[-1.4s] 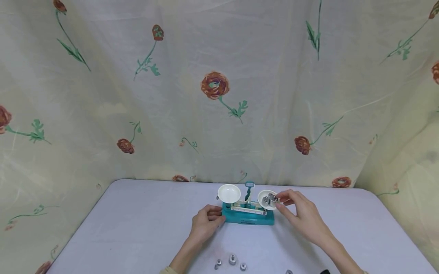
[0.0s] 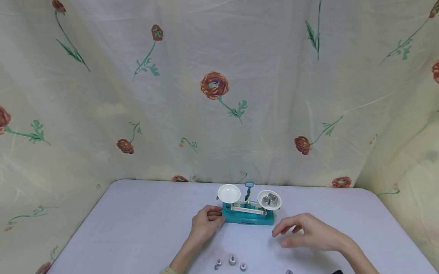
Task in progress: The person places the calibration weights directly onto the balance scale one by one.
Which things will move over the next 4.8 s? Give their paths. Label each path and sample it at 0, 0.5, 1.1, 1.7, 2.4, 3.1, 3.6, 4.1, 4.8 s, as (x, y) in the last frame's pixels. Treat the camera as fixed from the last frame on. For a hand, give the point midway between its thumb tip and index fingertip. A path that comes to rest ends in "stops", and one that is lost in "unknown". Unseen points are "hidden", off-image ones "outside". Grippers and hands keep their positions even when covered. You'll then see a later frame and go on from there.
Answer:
medium silver calibration weight: (289, 272) (289, 272) (289, 272) (289, 272) (283, 266) (271, 227) (272, 211) (271, 205) (269, 204)
right hand: (279, 232) (285, 249) (288, 260) (287, 262) (284, 256) (271, 224) (273, 208) (272, 203) (270, 202)

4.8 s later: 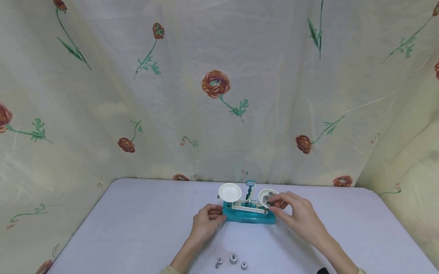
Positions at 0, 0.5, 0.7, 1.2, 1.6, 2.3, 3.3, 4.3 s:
left hand: (229, 207) (229, 207) (229, 207) (229, 207) (229, 207) (229, 210) (230, 233) (225, 256)
right hand: (271, 201) (274, 200) (277, 202) (281, 202) (279, 203) (276, 204) stops

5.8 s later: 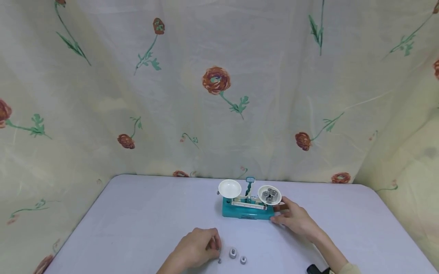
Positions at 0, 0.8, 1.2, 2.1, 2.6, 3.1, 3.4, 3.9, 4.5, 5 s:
small silver calibration weight: hidden (220, 223) (222, 214) (224, 199) (224, 193) (223, 188) (223, 185) stops
left hand: (225, 243) (227, 219) (228, 210) (229, 196) (230, 191) (229, 186) (230, 183) stops

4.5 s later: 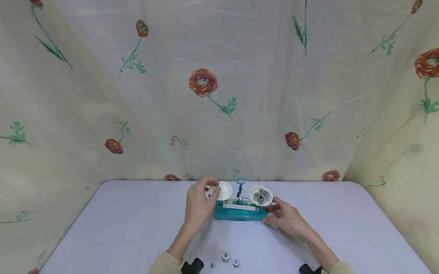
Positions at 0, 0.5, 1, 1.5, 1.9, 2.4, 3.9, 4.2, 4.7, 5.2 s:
left hand: (224, 182) (224, 183) (222, 183) (221, 183) (219, 186) (218, 193) (230, 218) (232, 224) (234, 232) (235, 235)

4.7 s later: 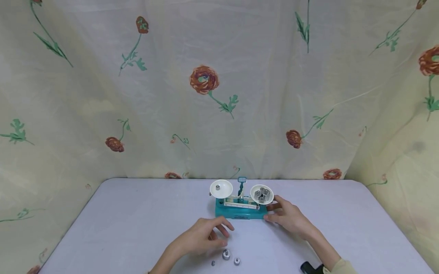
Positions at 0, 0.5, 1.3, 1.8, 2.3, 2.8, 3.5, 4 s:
large silver calibration weight: (226, 254) (226, 254) (226, 254) (227, 254) (226, 254) (227, 254) (226, 250) (222, 242)
left hand: (235, 231) (236, 234) (234, 243) (234, 247) (234, 247) (234, 248) (232, 242) (229, 235)

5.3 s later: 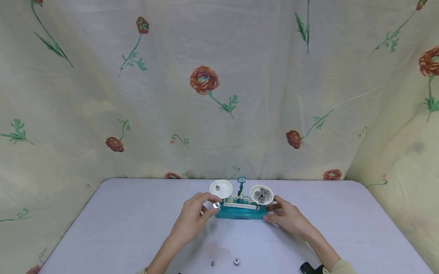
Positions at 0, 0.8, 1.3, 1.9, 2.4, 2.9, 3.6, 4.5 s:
large silver calibration weight: (216, 205) (215, 190) stops
left hand: (225, 201) (222, 187) (224, 185) (224, 185) (224, 186) (224, 189) (226, 201) (238, 227)

